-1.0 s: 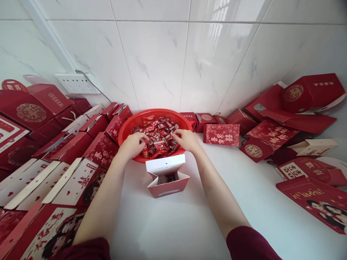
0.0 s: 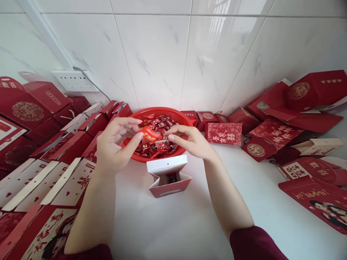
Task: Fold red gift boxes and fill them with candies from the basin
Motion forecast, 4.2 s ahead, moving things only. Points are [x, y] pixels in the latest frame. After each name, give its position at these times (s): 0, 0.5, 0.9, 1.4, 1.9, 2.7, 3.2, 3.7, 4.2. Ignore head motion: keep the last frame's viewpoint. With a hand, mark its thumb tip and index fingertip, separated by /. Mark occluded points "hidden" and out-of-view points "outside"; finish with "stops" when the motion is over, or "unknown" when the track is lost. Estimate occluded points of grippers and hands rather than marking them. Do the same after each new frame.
orange-red candy packet: [150, 134] [170, 151] [176, 178] [177, 184] [177, 179] [176, 166] [162, 171] hidden hidden
left hand: [143, 136]/[140, 124] [163, 158]/[164, 145] [173, 184]/[166, 195] [176, 184]/[170, 195] [168, 175]/[161, 193] [164, 162]/[162, 172] [152, 151]/[153, 154] [159, 180]/[158, 173] [161, 173]/[161, 177]
right hand: [169, 139]/[166, 138] [176, 158]/[176, 159] [179, 188]/[187, 192] [179, 188]/[197, 190] [177, 183]/[193, 186] [178, 169]/[179, 177] [170, 171]/[167, 173] [179, 168]/[173, 157] [187, 168]/[183, 171]

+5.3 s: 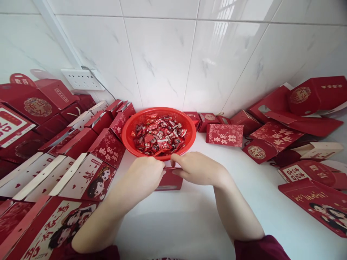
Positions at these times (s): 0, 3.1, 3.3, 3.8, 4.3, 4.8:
plain red gift box with window: [170, 178] [101, 89] [101, 89] [102, 87] [104, 84] [124, 89]
left hand: [165, 170]/[163, 172] [90, 67]/[83, 69] unknown
right hand: [177, 169]/[177, 169] [198, 135]/[195, 140] [198, 135]/[195, 140] [198, 136]/[195, 140] [198, 138]/[195, 141] [199, 138]/[195, 141]

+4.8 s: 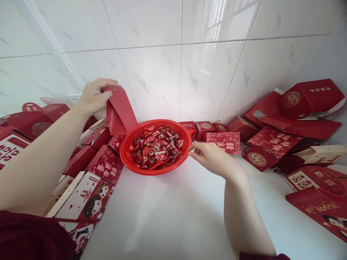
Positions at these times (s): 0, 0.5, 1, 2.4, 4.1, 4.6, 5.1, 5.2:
plain red gift box with window: [119, 110] [146, 136] [173, 168] [158, 189] [157, 206] [147, 201] [153, 194] [145, 176]
left hand: [112, 94]/[120, 87] [147, 121]/[153, 111] [160, 148]/[170, 136] [160, 164]/[151, 173] [150, 184]/[149, 195] [145, 185]/[153, 184] [149, 180]/[148, 183] [135, 154]/[137, 153]
right hand: [191, 152]/[189, 154] [179, 152]/[178, 137] [188, 157]/[183, 159] [171, 168]/[167, 170] [157, 186]/[168, 197] [166, 178]/[168, 185] [174, 171]/[175, 179] [184, 165]/[185, 173]

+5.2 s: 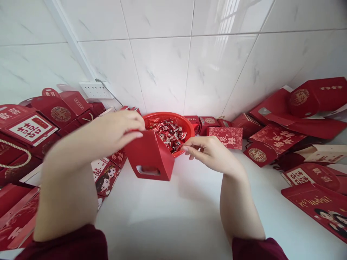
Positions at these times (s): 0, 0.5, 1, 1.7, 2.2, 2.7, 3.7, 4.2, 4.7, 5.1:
plain red gift box with window: [150, 155] [122, 92] [126, 89] [125, 93] [124, 93] [112, 89] [105, 98] [103, 98] [104, 95] [104, 95]
left hand: [143, 133]/[144, 135] [110, 75]/[112, 75] [122, 75]/[122, 73] [119, 82]/[121, 76] [118, 79]/[116, 77] [100, 74]/[100, 70] [99, 82]/[95, 80] [92, 86]/[86, 73] [141, 73]/[144, 59] [199, 163]/[207, 162]
right hand: [185, 148]/[186, 155] [193, 141]/[191, 148] [191, 136]/[190, 143] [191, 136]/[191, 143] [191, 135]/[192, 143] [190, 137]/[190, 144] [189, 137]/[190, 144] [188, 138]/[189, 144] [195, 146]/[192, 145] [242, 142]/[239, 143]

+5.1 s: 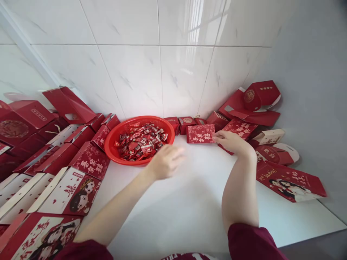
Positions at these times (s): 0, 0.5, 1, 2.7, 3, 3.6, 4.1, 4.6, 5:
red floral gift box: [201, 134] [196, 134] [204, 129] [158, 184] [158, 186] [149, 179] [149, 177] stops
left hand: [179, 162]/[186, 159] [171, 190]/[176, 175] [170, 189]/[175, 175] unknown
right hand: [213, 138]/[212, 138] [203, 139]/[202, 125] [202, 136]/[200, 129] [166, 173]/[162, 177] [166, 183]/[158, 176] [153, 182]/[151, 165] [159, 134]/[156, 138] [156, 140]/[157, 136] [156, 144]/[157, 139]

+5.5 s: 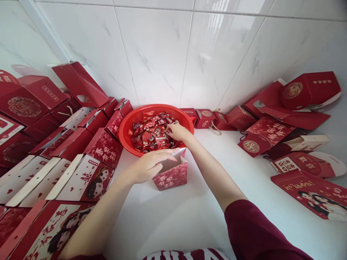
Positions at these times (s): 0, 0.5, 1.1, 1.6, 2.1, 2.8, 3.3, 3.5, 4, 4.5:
red floral gift box: [171, 172] [171, 172] [171, 172] [171, 172] [171, 172] [177, 179] [174, 183] stops
red candy packet with white edge: hidden hidden hidden [172, 124] [174, 120] [199, 159] [186, 178] [185, 177] [182, 182] hidden
left hand: [158, 166]/[180, 163] [158, 166]/[179, 163] [158, 166]/[179, 163] [158, 165]/[179, 164] [158, 167]/[181, 163] [182, 192]/[189, 168] [182, 198]/[185, 176] [181, 193]/[184, 175] [181, 192]/[186, 174] [162, 172]/[184, 164]
right hand: [170, 132]/[167, 131] [171, 131]/[167, 127] [171, 129]/[169, 122] [171, 128]/[168, 122] [171, 124]/[168, 116] [205, 160]/[198, 140] [196, 179]/[181, 173] [194, 179]/[182, 174] [189, 179]/[185, 184] [187, 174]/[185, 183]

